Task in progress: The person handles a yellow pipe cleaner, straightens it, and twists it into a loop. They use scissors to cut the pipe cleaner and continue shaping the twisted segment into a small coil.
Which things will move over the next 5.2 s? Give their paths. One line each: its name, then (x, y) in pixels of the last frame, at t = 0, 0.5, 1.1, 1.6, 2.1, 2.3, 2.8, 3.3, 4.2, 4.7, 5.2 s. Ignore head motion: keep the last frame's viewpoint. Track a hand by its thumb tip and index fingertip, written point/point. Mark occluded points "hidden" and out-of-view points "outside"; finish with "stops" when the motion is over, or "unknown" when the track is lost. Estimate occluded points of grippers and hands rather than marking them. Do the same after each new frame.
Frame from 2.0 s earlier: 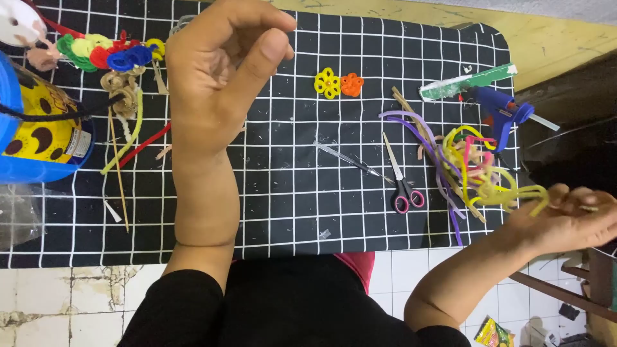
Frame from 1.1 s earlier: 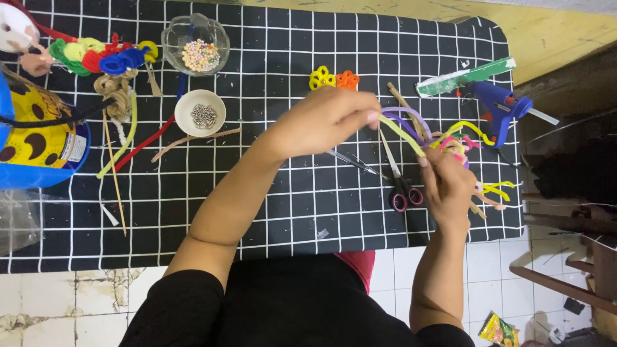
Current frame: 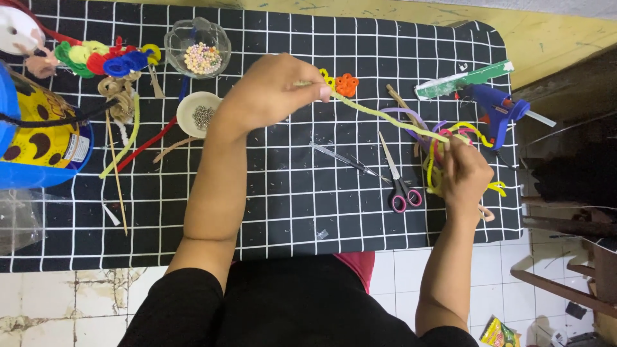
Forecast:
pale yellow pipe cleaner: (383, 116) (380, 124) (414, 83) (409, 75) (389, 63) (387, 72) (360, 81) (363, 96) (373, 134) (362, 105) (360, 104)
pale yellow pipe cleaner: hidden hidden hidden hidden hidden hidden hidden hidden hidden (460, 159) (476, 167)
left hand: (329, 89)/(327, 102) (306, 89)/(308, 101) (327, 50)/(326, 61) (305, 17)/(310, 11) (276, 10)/(285, 1) (275, 7)/(283, 10) (261, 9)/(264, 12) (282, 3)/outside (393, 130)/(403, 135) (377, 97)/(382, 109) (379, 88)/(383, 95)
right hand: (450, 145)/(447, 143) (448, 161)/(445, 159) (499, 159)/(499, 156) (524, 150)/(514, 148) (488, 117)/(487, 108) (497, 122)/(494, 118) (463, 130)/(461, 131) (466, 134)/(465, 136) (439, 123)/(437, 118) (479, 165)/(479, 165) (501, 167)/(493, 169)

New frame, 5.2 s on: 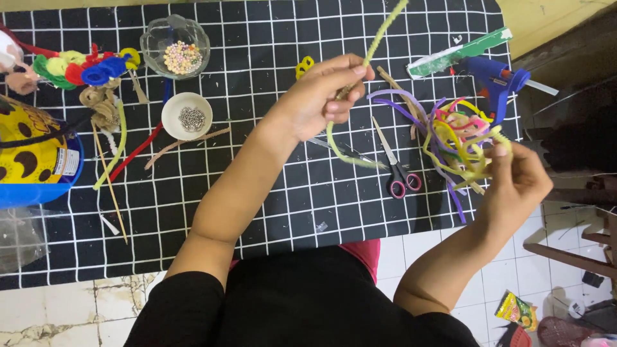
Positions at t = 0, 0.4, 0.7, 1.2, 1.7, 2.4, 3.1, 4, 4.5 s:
pale yellow pipe cleaner: (345, 92) (377, 115) (374, 113) (298, 68) (267, 51) (296, 73) (322, 101) (296, 55) (276, 36)
pale yellow pipe cleaner: (474, 147) (462, 134) (420, 110) (415, 53) (399, 18) (358, 49) (278, 129) (297, 18) (262, 13)
left hand: (364, 73)/(369, 79) (406, 118)/(418, 116) (407, 113)/(416, 111) (332, 58)/(346, 70) (293, 34)/(302, 51) (349, 74)/(353, 44) (349, 111)/(353, 119) (329, 50)/(335, 36) (308, 29)/(310, 17)
right hand: (502, 144)/(493, 147) (473, 136)/(469, 125) (433, 110)/(428, 99) (493, 56)/(491, 51) (470, 48)/outside (367, 54)/(377, 54) (378, 83)/(374, 75) (341, 77)/(341, 76) (366, 50)/(373, 53)

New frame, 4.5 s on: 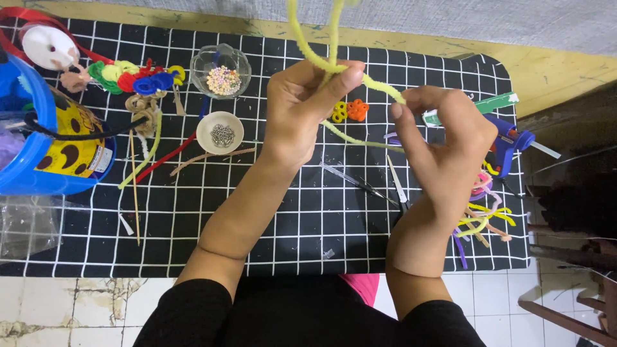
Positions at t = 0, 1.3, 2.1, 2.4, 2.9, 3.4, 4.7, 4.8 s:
pale yellow pipe cleaner: (327, 79) (318, 78) (376, 110) (376, 110) (354, 118) (363, 110) (371, 107) (372, 110)
pale yellow pipe cleaner: (318, 60) (329, 73) (405, 98) (400, 105) (379, 110) (379, 106) (387, 102) (388, 106)
left hand: (355, 77)/(358, 68) (325, 53)/(336, 44) (381, 120)/(392, 105) (382, 123)/(394, 111) (362, 118)/(372, 133) (363, 114)/(371, 116) (365, 111)/(375, 101) (367, 112)/(377, 104)
right hand: (400, 99)/(405, 102) (385, 174)/(381, 171) (439, 95)/(474, 79) (492, 94)/(497, 87) (486, 83)/(485, 83) (498, 81)/(488, 53) (503, 74)/(470, 72) (483, 74)/(468, 75)

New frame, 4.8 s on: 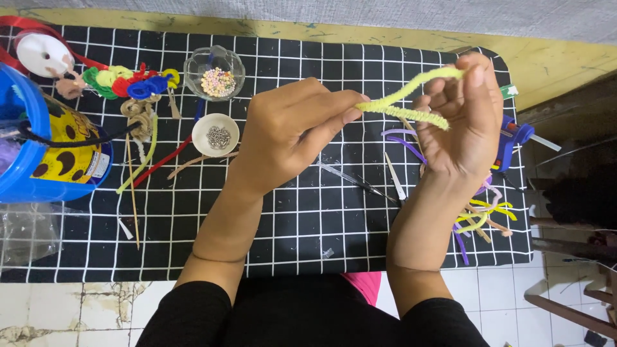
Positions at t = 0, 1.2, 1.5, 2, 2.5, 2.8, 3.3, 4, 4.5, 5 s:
pale yellow pipe cleaner: (361, 107) (327, 145) (327, 125) (335, 131) (318, 143) (330, 150) (357, 164) (355, 113) (354, 113) (362, 106)
pale yellow pipe cleaner: (378, 102) (362, 139) (363, 112) (367, 120) (351, 148) (367, 162) (383, 158) (384, 113) (392, 115) (398, 103)
left hand: (355, 110)/(365, 101) (341, 143)/(334, 164) (347, 118)/(357, 134) (356, 127)/(369, 139) (331, 151)/(345, 152) (335, 158)/(349, 157) (364, 165)/(370, 177) (373, 113)/(378, 128) (380, 107)/(383, 123) (378, 101)/(387, 110)
right hand: (474, 67)/(459, 69) (497, 119)/(533, 96) (474, 121)/(496, 68) (452, 97)/(451, 71) (433, 159)/(429, 152) (442, 194)/(434, 184) (468, 127)/(469, 124) (403, 122)/(415, 104) (414, 111)/(430, 76) (427, 90)/(438, 81)

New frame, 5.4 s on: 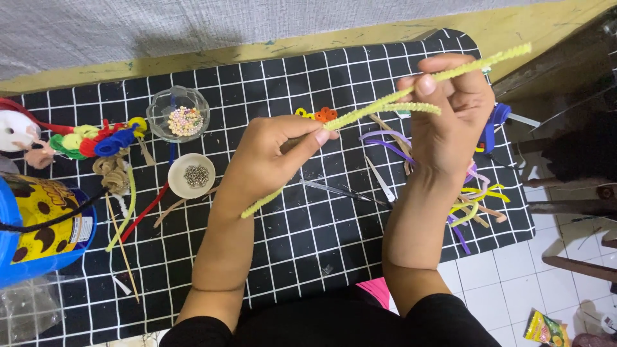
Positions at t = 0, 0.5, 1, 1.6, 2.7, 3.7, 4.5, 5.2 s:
pale yellow pipe cleaner: (313, 135) (295, 104) (316, 110) (344, 112) (397, 82) (387, 72) (284, 90) (293, 83)
pale yellow pipe cleaner: (364, 112) (406, 116) (341, 98) (354, 106) (408, 80) (373, 85) (365, 106) (359, 103)
left hand: (327, 134)/(340, 137) (297, 106)/(318, 104) (326, 106)/(340, 88) (341, 121)/(362, 105) (301, 118)/(310, 122) (333, 122)/(342, 90) (285, 95)/(288, 99) (286, 78)/(296, 72)
right hand: (419, 77)/(422, 68) (440, 77)/(453, 64) (358, 80)/(367, 74) (373, 75)/(375, 71) (476, 47)/(475, 67) (402, 53)/(409, 62) (374, 80)/(402, 43) (377, 79)/(387, 51)

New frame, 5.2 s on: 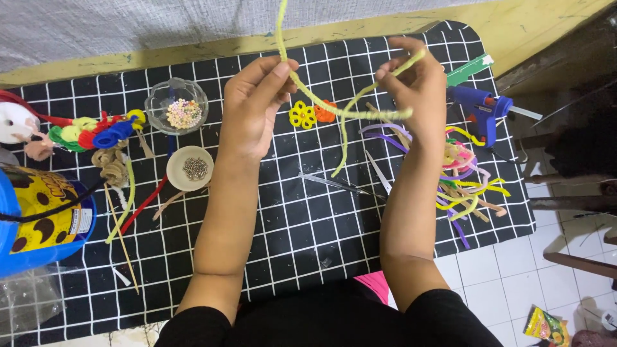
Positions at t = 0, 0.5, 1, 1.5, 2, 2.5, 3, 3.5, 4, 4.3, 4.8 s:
pale yellow pipe cleaner: (292, 75) (291, 73) (323, 93) (330, 91) (317, 113) (320, 98) (293, 139) (296, 124) (304, 156) (310, 168) (300, 65)
pale yellow pipe cleaner: (359, 95) (363, 96) (353, 115) stops
left hand: (285, 70)/(295, 64) (281, 67)/(291, 60) (304, 78)/(312, 71) (254, 69)/(265, 42) (194, 73)/(219, 48) (244, 81)/(245, 59) (278, 71)/(282, 61) (304, 81)/(307, 66) (332, 115)/(338, 113) (339, 118)/(346, 111) (280, 75)/(283, 67)
right hand: (378, 72)/(388, 43) (401, 68)/(398, 42) (346, 120)/(349, 103) (370, 69)/(370, 74) (350, 66)/(346, 69) (363, 59)/(364, 52) (299, 104)/(310, 109) (298, 116)/(307, 120) (339, 108)/(330, 89) (355, 96)/(355, 92) (403, 44)/(402, 48)

